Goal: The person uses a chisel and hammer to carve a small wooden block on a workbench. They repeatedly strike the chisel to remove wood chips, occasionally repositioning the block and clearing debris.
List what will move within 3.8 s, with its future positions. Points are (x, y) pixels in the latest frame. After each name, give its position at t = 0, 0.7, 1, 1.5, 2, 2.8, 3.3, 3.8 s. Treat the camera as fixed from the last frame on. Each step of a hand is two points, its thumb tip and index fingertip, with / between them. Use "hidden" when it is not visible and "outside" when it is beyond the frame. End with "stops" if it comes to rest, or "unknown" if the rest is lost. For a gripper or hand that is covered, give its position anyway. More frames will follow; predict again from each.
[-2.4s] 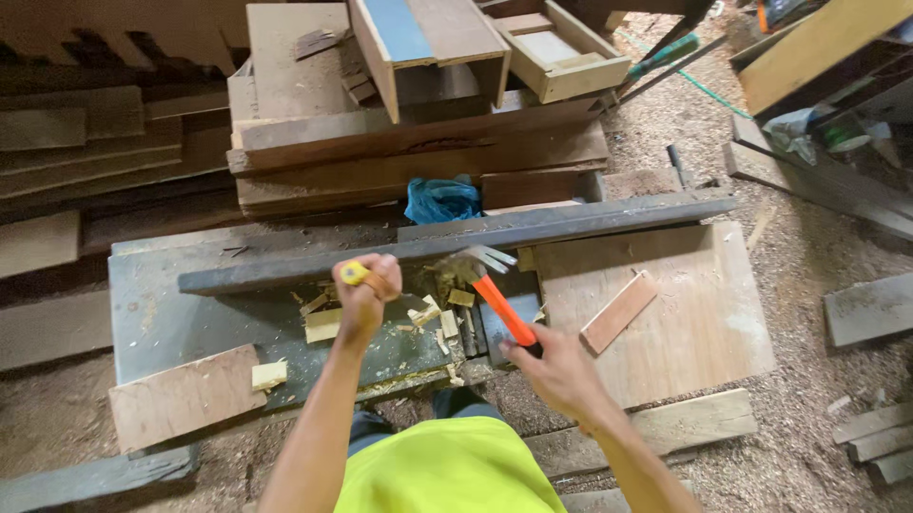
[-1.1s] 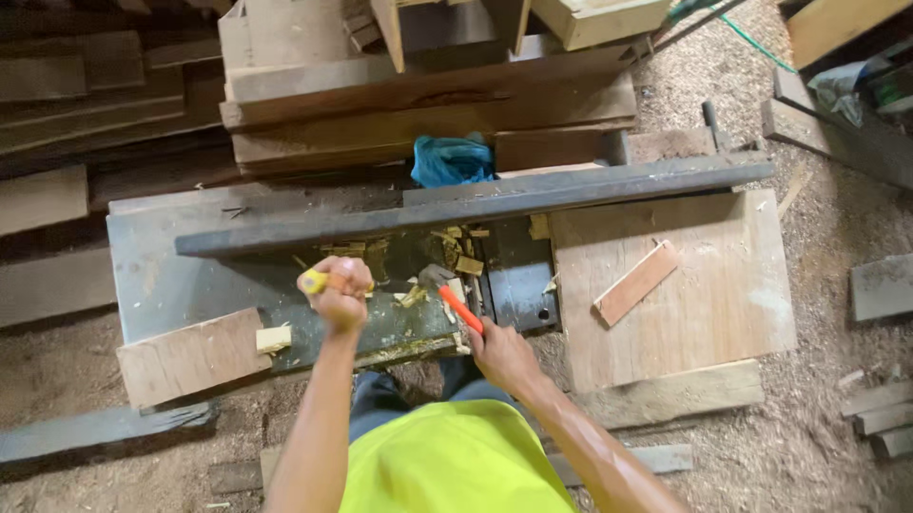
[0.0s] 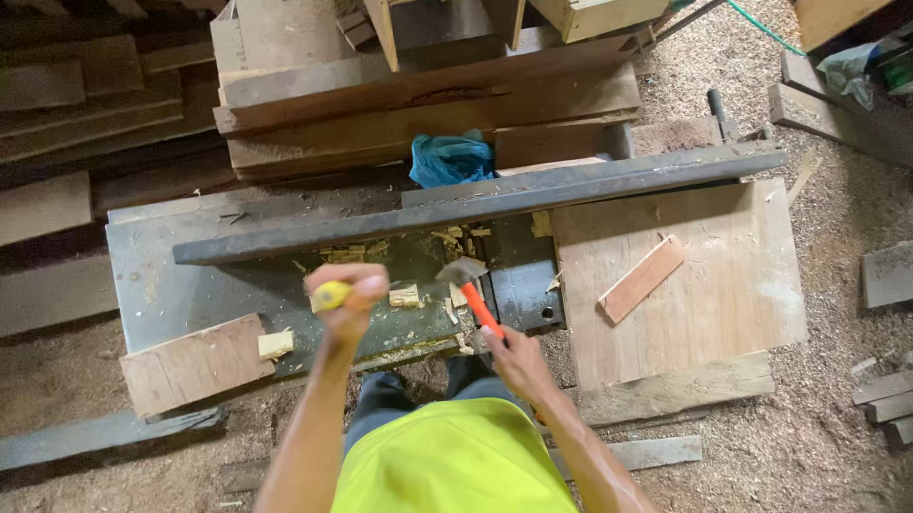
claw hammer with orange handle: (476, 302) (488, 306) (470, 343) (421, 338) (444, 337) (477, 316) (491, 296) (467, 275)
chisel with yellow handle: (334, 295) (403, 284) (362, 283) (329, 289) (347, 261) (355, 254) (383, 254) (399, 245)
left hand: (375, 281)/(373, 301) (437, 285)/(418, 296) (397, 274)/(393, 293) (358, 269)/(353, 294) (376, 236)/(373, 264) (380, 228)/(379, 257) (408, 230)/(402, 258) (419, 243)/(422, 247)
right hand: (487, 329)/(488, 348) (498, 331)/(504, 338) (485, 370)/(493, 375) (442, 360)/(463, 353) (469, 362)/(483, 350) (494, 344)/(509, 344) (506, 328)/(511, 342) (498, 332)/(511, 332)

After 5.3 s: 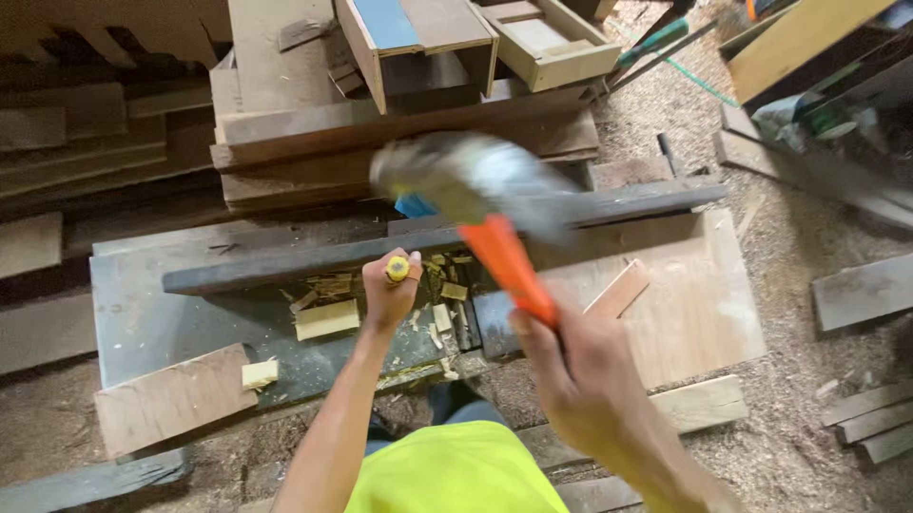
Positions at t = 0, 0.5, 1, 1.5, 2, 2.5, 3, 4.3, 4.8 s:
claw hammer with orange handle: (499, 249) (588, 244) (619, 269) (457, 306) (446, 287) (480, 306) (446, 323) (503, 258) (480, 262)
chisel with yellow handle: (397, 268) (396, 276) (391, 280) (396, 276) (397, 283) (323, 298) (361, 303) (399, 286) (392, 275)
left hand: (416, 253)/(404, 276) (419, 259)/(407, 282) (414, 260)/(400, 282) (418, 276)/(410, 286) (427, 282)/(422, 291) (344, 272)/(351, 295) (382, 276)/(383, 296) (417, 266)/(413, 288) (414, 257)/(409, 271)
right hand: (531, 329)/(524, 327) (544, 315)/(541, 329) (531, 314)/(519, 319) (485, 310)/(479, 310) (493, 322)/(495, 327) (503, 346)/(518, 370) (455, 342)/(464, 370) (546, 325)/(545, 325) (542, 345)/(541, 343)

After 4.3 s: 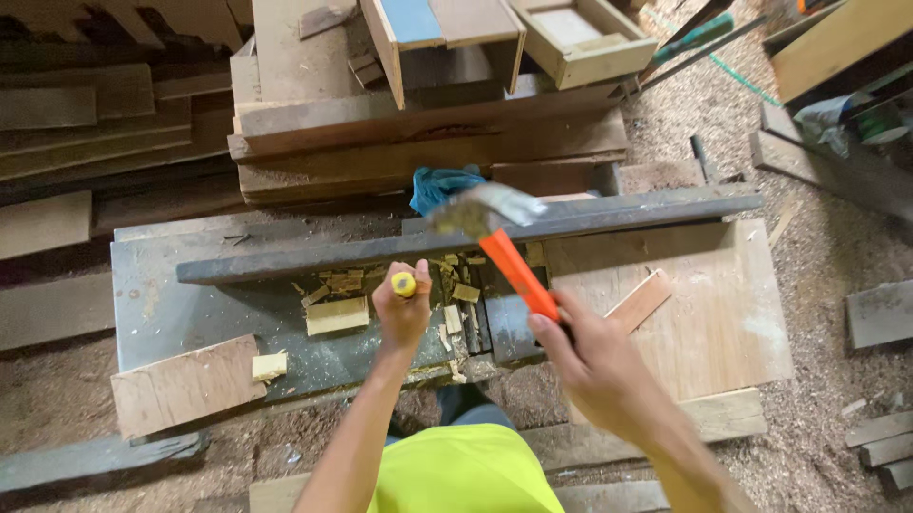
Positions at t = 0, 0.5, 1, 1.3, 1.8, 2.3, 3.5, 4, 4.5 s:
claw hammer with orange handle: (508, 261) (480, 266) (496, 274) (488, 270) (528, 263) (659, 327) (523, 280) (478, 335) (476, 338)
chisel with yellow handle: (404, 284) (397, 272) (402, 287) (422, 268) (419, 284) (416, 283) (435, 279) (402, 288) (356, 309)
left hand: (423, 264)/(418, 287) (420, 255)/(414, 269) (419, 262)/(414, 276) (425, 268)/(418, 278) (438, 270)/(427, 288) (436, 269)/(425, 287) (443, 279)/(434, 294) (427, 269)/(418, 291) (385, 282)/(387, 300)
right hand: (549, 333)/(549, 333) (541, 356)/(540, 353) (523, 364)/(522, 362) (535, 347)/(547, 352) (556, 364)/(548, 377) (594, 367)/(569, 366) (534, 344)/(543, 374) (484, 350)/(493, 382) (478, 354)/(488, 385)

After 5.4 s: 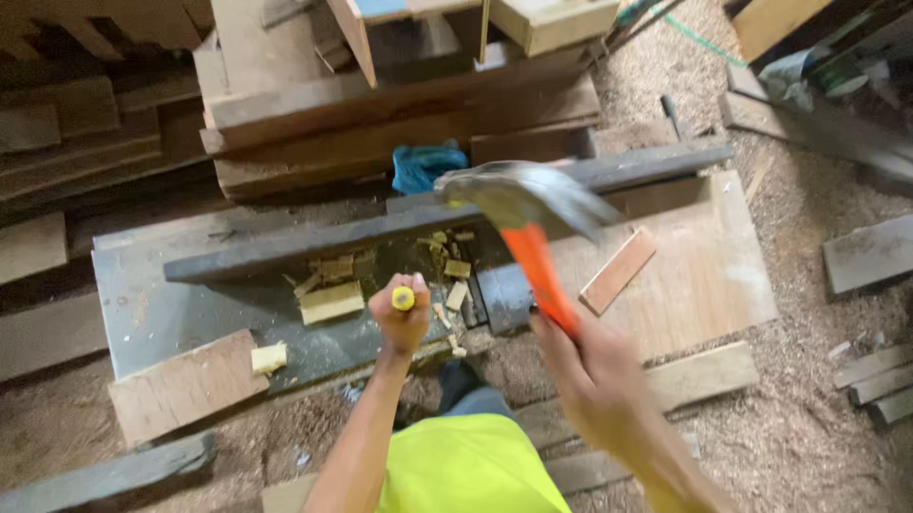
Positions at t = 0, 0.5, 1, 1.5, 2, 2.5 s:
claw hammer with orange handle: (532, 256) (501, 326) (467, 329) (482, 287) (509, 261) (454, 284)
chisel with yellow handle: (402, 298) (404, 293) (402, 297) (396, 291) (392, 280) (387, 281)
left hand: (417, 278)/(415, 293) (418, 282)/(412, 294) (415, 276)/(411, 290) (409, 270)/(402, 285) (413, 267)/(409, 283) (399, 266)/(396, 285)
right hand: (535, 325)/(530, 337) (500, 374)/(503, 373) (482, 362)/(490, 358) (500, 335)/(500, 335) (526, 320)/(522, 309) (479, 325)/(482, 333)

